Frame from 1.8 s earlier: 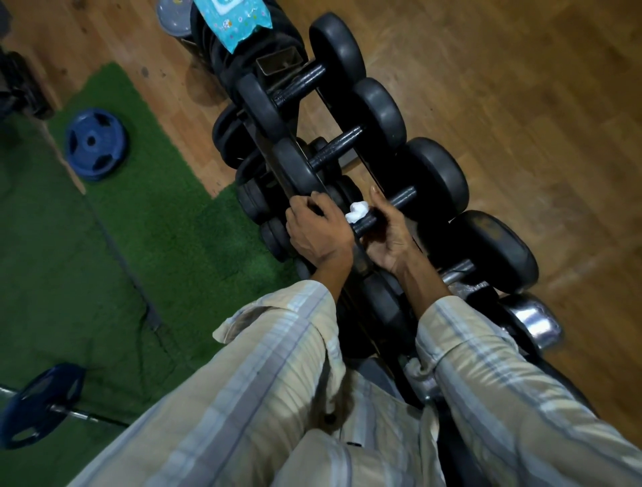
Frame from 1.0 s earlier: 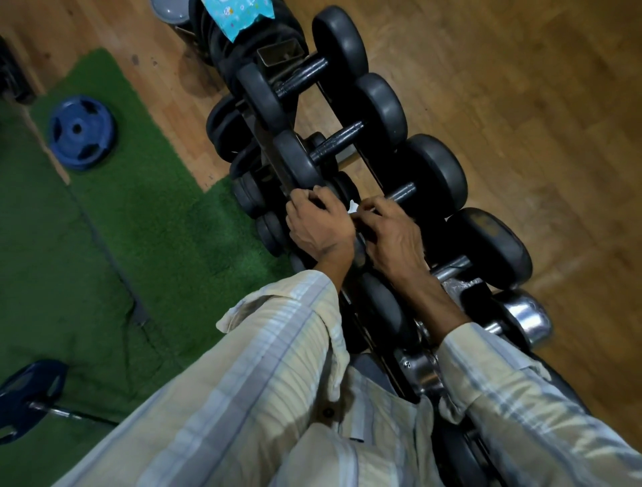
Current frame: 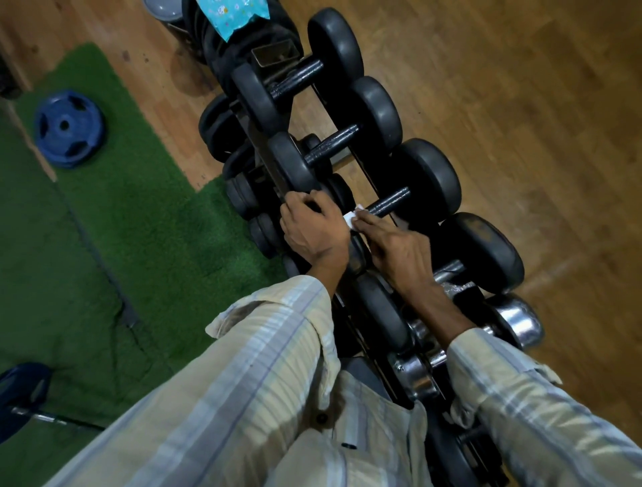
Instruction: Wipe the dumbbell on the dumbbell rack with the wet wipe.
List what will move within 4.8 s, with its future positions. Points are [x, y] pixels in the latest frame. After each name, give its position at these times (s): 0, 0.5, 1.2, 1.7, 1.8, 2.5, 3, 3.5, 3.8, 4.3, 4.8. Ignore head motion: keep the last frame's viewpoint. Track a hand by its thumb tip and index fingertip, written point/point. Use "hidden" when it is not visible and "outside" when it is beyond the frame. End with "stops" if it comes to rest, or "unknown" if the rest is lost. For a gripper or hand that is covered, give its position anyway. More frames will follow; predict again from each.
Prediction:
white wet wipe: [354, 216] [358, 214] [389, 211] [375, 226] [359, 236] [368, 230] [361, 227] [361, 207] [388, 188] [382, 229] [387, 217]
right hand: [364, 235]/[352, 217] [368, 236]/[357, 214] [385, 214]/[387, 214] [373, 232]/[378, 224] [363, 240]/[365, 232] [376, 235]/[371, 228] [370, 248]/[353, 218] [381, 232]/[368, 204] [397, 210]/[394, 187] [382, 236]/[386, 226] [392, 203]/[387, 210]

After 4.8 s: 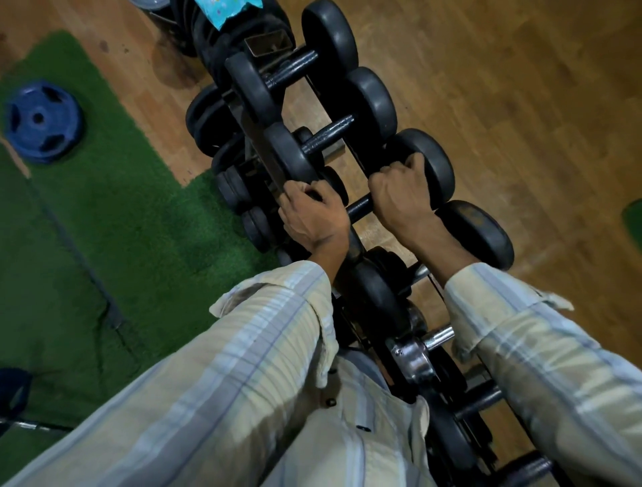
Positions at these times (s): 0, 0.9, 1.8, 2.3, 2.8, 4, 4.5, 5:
white wet wipe: [383, 208] [393, 186] [391, 176] [388, 181] [401, 187] [414, 270] [428, 303] [396, 278]
left hand: [313, 184]/[309, 191] [314, 185]/[310, 191] [313, 185]/[309, 191] [312, 187]/[308, 190] [315, 185]/[309, 190] [369, 264]/[358, 261] [370, 285]/[363, 286] [349, 270]/[342, 273]
right hand: [388, 194]/[384, 201] [400, 199]/[397, 177] [395, 196]/[391, 181] [380, 166]/[380, 175] [399, 188]/[398, 200] [419, 272]/[418, 258] [433, 305]/[440, 294] [398, 287]/[400, 280]

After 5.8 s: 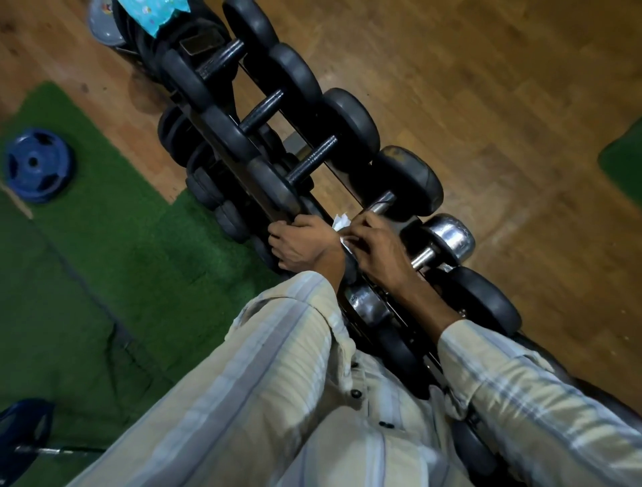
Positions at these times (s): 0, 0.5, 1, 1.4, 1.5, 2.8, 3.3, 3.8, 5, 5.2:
white wet wipe: [341, 223] [356, 237] [355, 243] [345, 220] [345, 220] [333, 228] [376, 194] [358, 211] [374, 200] [367, 192]
right hand: [347, 244]/[340, 234] [359, 253]/[357, 257] [364, 247]/[369, 241] [354, 228]/[345, 218] [352, 229]/[351, 223] [342, 230]/[342, 228] [387, 214]/[374, 191] [360, 230]/[354, 208] [389, 216]/[400, 218] [384, 201]/[396, 215]

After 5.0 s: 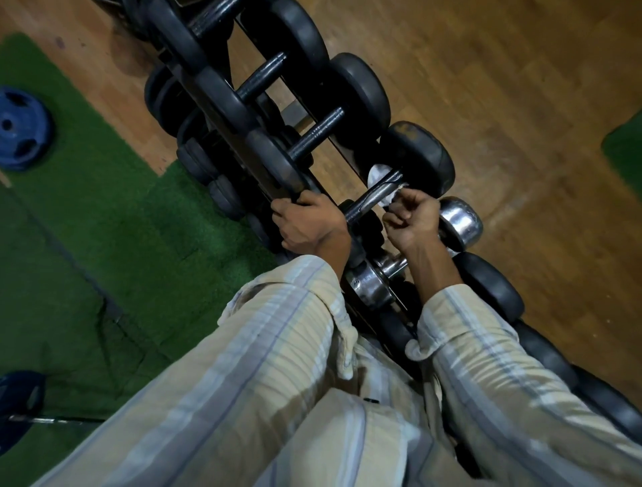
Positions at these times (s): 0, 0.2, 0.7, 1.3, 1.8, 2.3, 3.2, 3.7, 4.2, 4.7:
white wet wipe: [382, 181] [376, 171] [346, 203] [361, 227] [394, 184] [351, 210] [354, 215] [369, 227] [384, 243] [421, 300]
left hand: [299, 198]/[291, 200] [300, 198]/[291, 200] [300, 199]/[291, 201] [300, 197]/[291, 201] [300, 198]/[291, 201] [300, 198]/[291, 201] [300, 199]/[291, 202] [304, 197]/[284, 203] [325, 232]/[304, 236] [361, 288]/[349, 280]
right hand: [396, 198]/[408, 201] [392, 182]/[405, 198] [348, 202]/[352, 207] [364, 223]/[362, 228] [397, 172]/[401, 187] [357, 225]/[352, 213] [365, 219]/[352, 210] [370, 229]/[370, 221] [396, 252]/[394, 236] [431, 312]/[431, 288]

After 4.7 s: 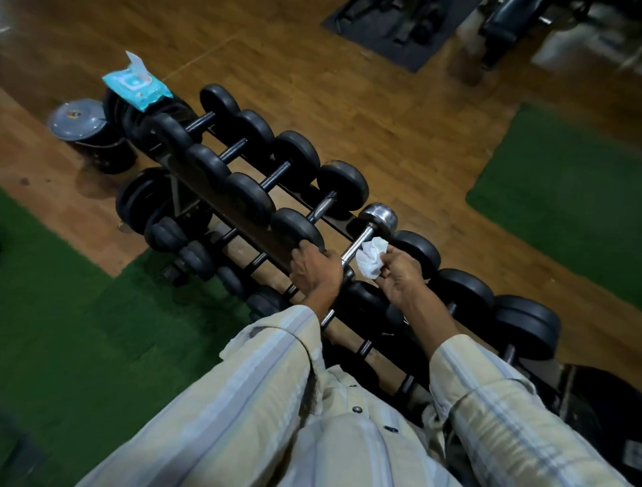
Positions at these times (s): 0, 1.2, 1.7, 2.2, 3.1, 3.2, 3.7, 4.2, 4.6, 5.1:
white wet wipe: [371, 257] [390, 272] [368, 258] [362, 262] [352, 267] [351, 267] [342, 251] [344, 255] [355, 240] [368, 220]
left hand: [327, 252]/[317, 252] [350, 279]/[341, 269] [349, 277]/[331, 264] [351, 281]/[326, 263] stops
right hand: [380, 261]/[376, 248] [399, 274]/[395, 263] [373, 268]/[368, 254] [347, 256]/[342, 255] [358, 268]/[355, 267] [360, 265]/[357, 266] [352, 261]/[356, 255] [334, 252]/[357, 254] [350, 262]/[342, 263] [374, 245]/[373, 246]

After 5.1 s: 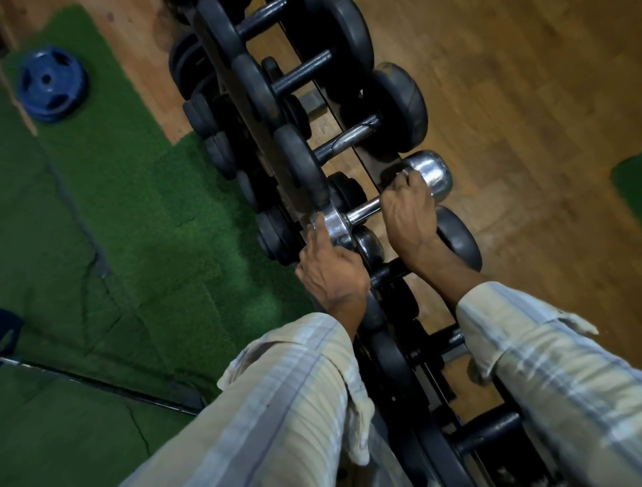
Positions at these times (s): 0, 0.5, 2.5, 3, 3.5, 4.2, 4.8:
white wet wipe: [404, 174] [407, 181] hidden [382, 203] [372, 194] [355, 199] [369, 263]
left hand: [338, 254]/[319, 215] [338, 254]/[319, 216] [336, 252]/[318, 215] [335, 253]/[317, 215] [335, 254]/[318, 216] [333, 254]/[317, 215] [329, 260]/[315, 246]
right hand: [397, 211]/[396, 211] [392, 214]/[408, 185] unknown

